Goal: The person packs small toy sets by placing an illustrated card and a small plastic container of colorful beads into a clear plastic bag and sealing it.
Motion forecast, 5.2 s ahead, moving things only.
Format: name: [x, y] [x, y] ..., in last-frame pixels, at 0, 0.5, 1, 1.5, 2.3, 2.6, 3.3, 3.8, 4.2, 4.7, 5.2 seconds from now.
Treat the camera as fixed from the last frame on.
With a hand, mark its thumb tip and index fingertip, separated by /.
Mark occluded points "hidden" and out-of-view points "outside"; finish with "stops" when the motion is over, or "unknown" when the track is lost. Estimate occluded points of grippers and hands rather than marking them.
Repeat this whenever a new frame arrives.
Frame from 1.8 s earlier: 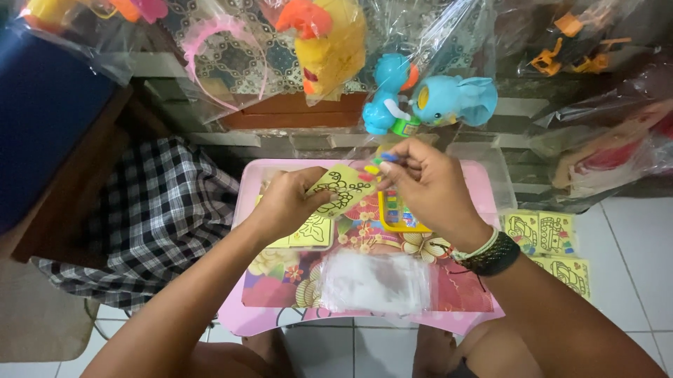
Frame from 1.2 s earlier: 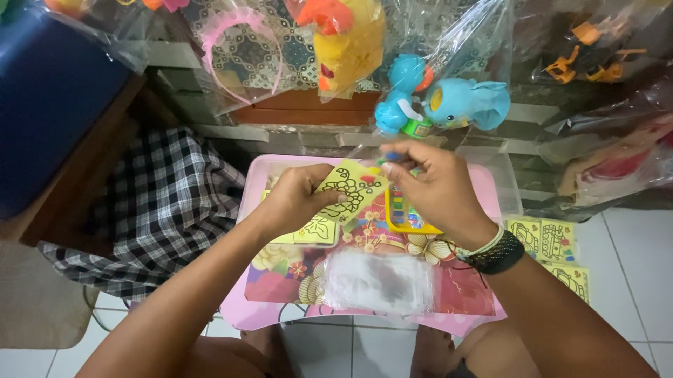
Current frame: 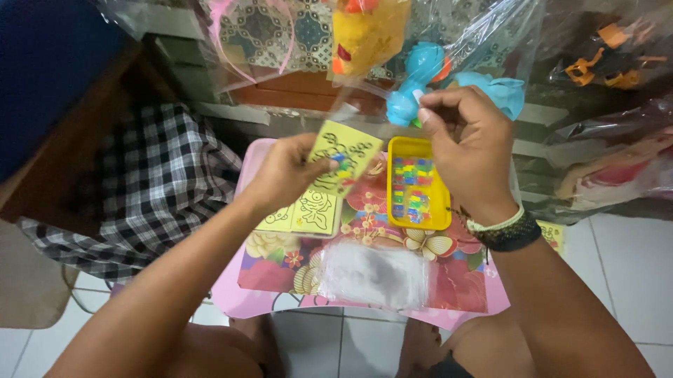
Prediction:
yellow flower card in clear plastic bag: [343, 159] [308, 156] [296, 150] [332, 163] [389, 194] [387, 191] [392, 192] [393, 194] [403, 191] [394, 191] [390, 191]
small pack of colorful beads: [343, 171] [310, 166] [297, 162] [329, 173] [383, 203] [384, 200] [387, 215] [388, 217] [402, 214] [391, 216] [389, 217]
thin wooden toothpick: hidden hidden [371, 159] [433, 122] [410, 173] hidden hidden hidden hidden hidden hidden
left hand: [336, 168]/[332, 159] [301, 168]/[300, 159] [288, 160]/[289, 153] [317, 173]/[316, 169] [372, 204]/[373, 194] [379, 200]/[377, 194] [387, 196]/[383, 178] [378, 169]/[382, 170] [377, 166]/[367, 115] [381, 175]/[392, 157] [378, 175]/[387, 150]
right hand: [423, 112]/[423, 99] [371, 166]/[374, 156] [380, 152]/[378, 152] [462, 129]/[461, 121] [417, 169]/[412, 168] [420, 163]/[406, 157] [421, 168]/[418, 167] [424, 169]/[436, 125] [437, 155]/[428, 162] [431, 156]/[429, 139] [417, 177]/[418, 153]

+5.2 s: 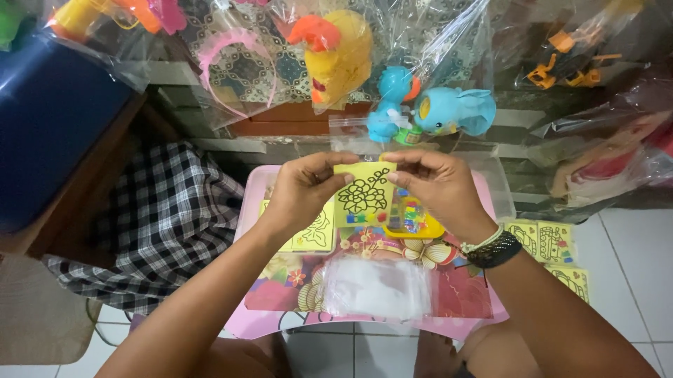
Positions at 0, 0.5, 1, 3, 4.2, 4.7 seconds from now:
yellow flower card in clear plastic bag: [364, 193] [361, 192] [358, 196] [508, 354] [516, 282] [517, 285]
small pack of colorful beads: [365, 217] [361, 210] [357, 211] [516, 373] [525, 299] [523, 302]
left hand: [352, 180]/[357, 157] [347, 182]/[351, 161] [346, 183]/[345, 175] unknown
right hand: [386, 179]/[385, 157] [391, 177]/[389, 160] [387, 183]/[387, 177] [541, 361]/[540, 356] [548, 284]/[546, 281] [545, 285]/[545, 284]

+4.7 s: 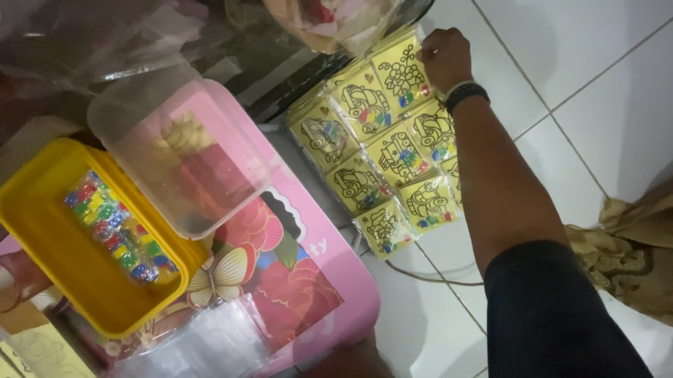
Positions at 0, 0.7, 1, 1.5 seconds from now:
yellow flower card in clear plastic bag: [403, 73] [318, 87] stops
small pack of colorful beads: [413, 94] [331, 109] stops
right hand: [425, 53]/[425, 52] [302, 119]/[286, 104] [77, 368]/[70, 353] [183, 273]/[177, 269]

